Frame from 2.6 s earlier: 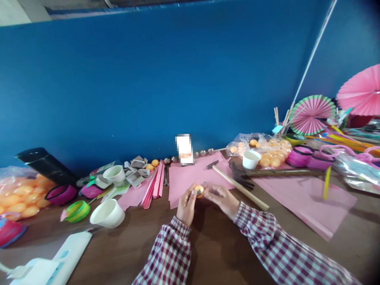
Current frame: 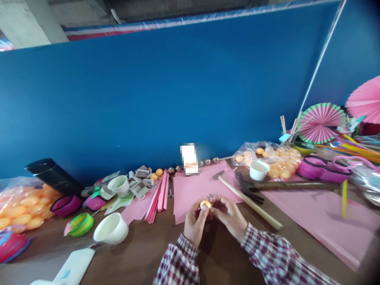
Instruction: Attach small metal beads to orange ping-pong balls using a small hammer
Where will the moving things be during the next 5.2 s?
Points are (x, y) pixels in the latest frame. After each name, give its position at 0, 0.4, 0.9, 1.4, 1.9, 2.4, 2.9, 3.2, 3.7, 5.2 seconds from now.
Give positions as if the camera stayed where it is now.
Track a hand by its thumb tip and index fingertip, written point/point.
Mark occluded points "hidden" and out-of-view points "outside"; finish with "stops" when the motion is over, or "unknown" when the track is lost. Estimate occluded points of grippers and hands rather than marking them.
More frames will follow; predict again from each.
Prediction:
left hand: (207, 207)/(207, 200) (206, 207)/(208, 200) (206, 207)/(208, 199) (197, 202)/(199, 196) (213, 214)/(205, 199) (211, 212)/(205, 198) (207, 208)/(204, 198) stops
right hand: (211, 209)/(212, 204) (211, 210)/(211, 205) (209, 213)/(209, 204) (224, 197)/(220, 196) (224, 200)/(222, 202) (218, 203)/(215, 205) (216, 204)/(214, 203) (214, 206)/(214, 206) (215, 208)/(213, 210) (215, 209)/(212, 212)

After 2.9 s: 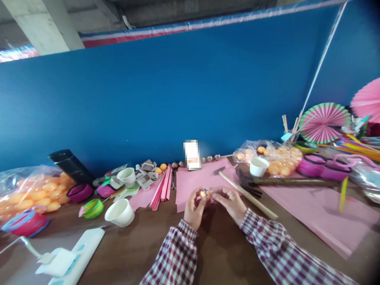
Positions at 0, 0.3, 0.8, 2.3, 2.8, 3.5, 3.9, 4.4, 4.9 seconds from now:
right hand: (215, 194)/(213, 193) (213, 195)/(213, 196) (213, 196)/(212, 199) (213, 198)/(211, 201) (214, 198)/(211, 201) (214, 198)/(212, 201) (214, 198)/(212, 196) (214, 198)/(209, 192) (215, 196)/(210, 192)

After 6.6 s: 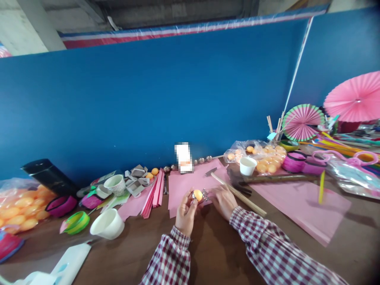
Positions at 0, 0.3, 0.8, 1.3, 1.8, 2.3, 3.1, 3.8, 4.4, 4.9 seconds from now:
right hand: (212, 195)/(207, 192) (212, 195)/(209, 196) (211, 195)/(207, 191) (212, 196)/(208, 194) (212, 195)/(209, 196) (212, 195)/(209, 198) (212, 194)/(211, 197) (208, 194)/(207, 197) (207, 197)/(206, 198) (205, 198)/(206, 203)

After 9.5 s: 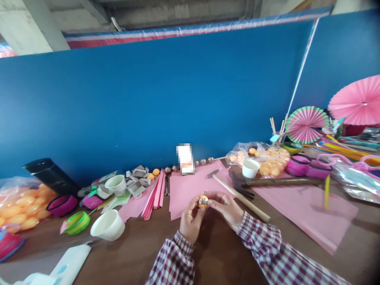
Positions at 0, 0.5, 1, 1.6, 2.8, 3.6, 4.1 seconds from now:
orange ping-pong ball with metal studs: (203, 201) (202, 204) (202, 202) (203, 201) (198, 200) stops
left hand: (205, 207)/(202, 194) (204, 205)/(202, 196) (197, 200)/(199, 198) (197, 201)/(198, 199) (191, 199)/(194, 197) (193, 201)/(193, 196) (195, 201)/(193, 194)
right hand: (210, 202)/(206, 197) (204, 211)/(203, 198) (205, 207)/(202, 195) (206, 207)/(203, 192) (213, 197)/(210, 187) (215, 199)/(213, 200) (215, 196)/(213, 198)

